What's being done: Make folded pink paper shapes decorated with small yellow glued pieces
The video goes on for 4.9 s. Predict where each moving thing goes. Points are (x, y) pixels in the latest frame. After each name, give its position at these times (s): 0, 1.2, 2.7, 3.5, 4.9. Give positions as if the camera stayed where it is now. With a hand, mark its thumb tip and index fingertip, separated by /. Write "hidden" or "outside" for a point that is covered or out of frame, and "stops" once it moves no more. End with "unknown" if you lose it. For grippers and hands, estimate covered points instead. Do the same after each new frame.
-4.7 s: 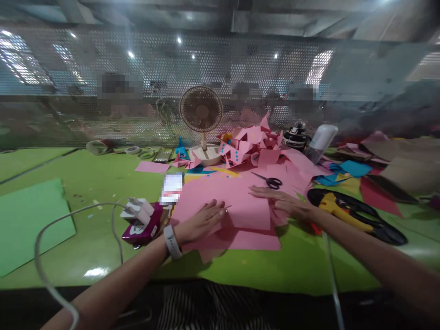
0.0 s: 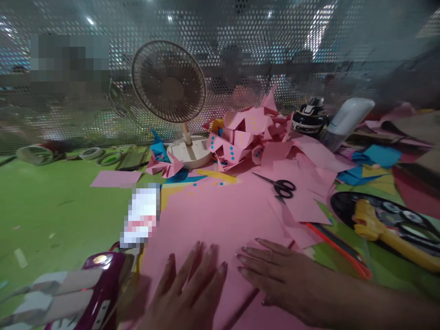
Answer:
pink paper sheet: (232, 273) (228, 266) (222, 277) (224, 273) (212, 287)
right hand: (269, 308)/(240, 276) outside/(237, 263) outside/(234, 271) outside/(237, 272) (278, 294)/(255, 240)

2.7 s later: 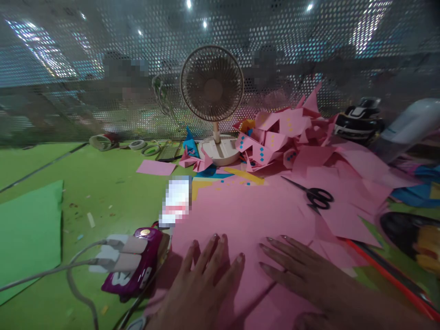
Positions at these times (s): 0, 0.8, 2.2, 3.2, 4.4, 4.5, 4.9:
pink paper sheet: (249, 270) (251, 266) (239, 276) (236, 273) (271, 255) (273, 245) (273, 253)
left hand: (222, 303)/(242, 258) outside/(265, 284) outside/(282, 286) unknown
right hand: outside/(263, 266) outside/(265, 269) (309, 303)/(285, 243) (306, 288)/(285, 236) (295, 277)/(277, 232) (296, 280)/(278, 233) (296, 283)/(277, 234)

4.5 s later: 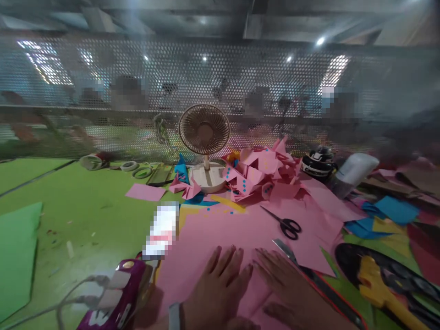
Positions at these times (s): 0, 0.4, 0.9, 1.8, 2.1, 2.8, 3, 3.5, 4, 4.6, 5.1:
pink paper sheet: (250, 280) (250, 288) (247, 298) (249, 300) (251, 292) (249, 267) (247, 264) (248, 287) (256, 296) (271, 271) (250, 273)
left hand: outside/(253, 269) outside/(255, 271) outside/(255, 273) outside/(256, 275) outside/(256, 273) (240, 290)/(252, 269) (240, 287)/(251, 268) outside/(260, 276) outside/(277, 306) (241, 283)/(240, 269) (230, 269)/(230, 267)
right hand: (269, 316)/(255, 267) (269, 318)/(254, 268) (263, 309)/(252, 265) (266, 303)/(254, 264) (266, 302)/(254, 264) (266, 299)/(253, 268) (269, 292)/(254, 271) (273, 295)/(265, 263) (296, 296)/(281, 269) (397, 292)/(318, 246) (287, 266)/(282, 263)

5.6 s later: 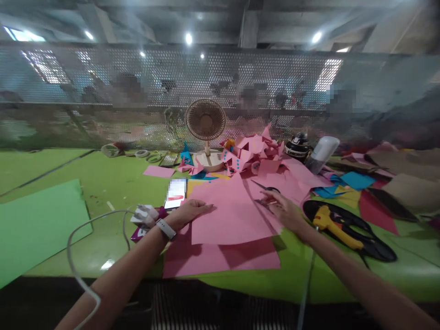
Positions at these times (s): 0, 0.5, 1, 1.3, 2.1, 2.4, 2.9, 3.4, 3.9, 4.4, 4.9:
pink paper sheet: (230, 209) (227, 220) (231, 206) (231, 203) (231, 203) (232, 206) (228, 208) (232, 206) (234, 205) stops
right hand: (266, 206)/(259, 193) (261, 233)/(247, 228) (248, 209)/(258, 216) (251, 204)/(254, 206) (249, 218)/(258, 188) (253, 215)/(250, 215) (250, 209)/(254, 201) (251, 207)/(253, 201) (255, 208)/(253, 201) stops

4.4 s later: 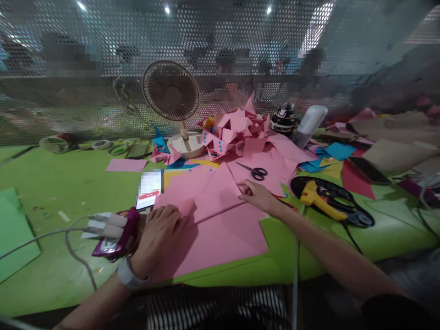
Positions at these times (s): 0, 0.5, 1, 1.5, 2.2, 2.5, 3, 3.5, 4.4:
left hand: (185, 219)/(180, 224) (215, 233)/(218, 208) (222, 241)/(222, 209) (223, 242)/(223, 208) (223, 243)/(223, 210) (222, 243)/(222, 211) (220, 245)/(221, 212) (221, 250)/(220, 213) (221, 252)/(219, 212)
right hand: (240, 197)/(237, 186) (240, 198)/(238, 187) (240, 197)/(237, 187) (240, 196)/(237, 186) (245, 189)/(241, 181) (226, 232)/(218, 201) (241, 238)/(232, 202) (235, 225)/(229, 199) unknown

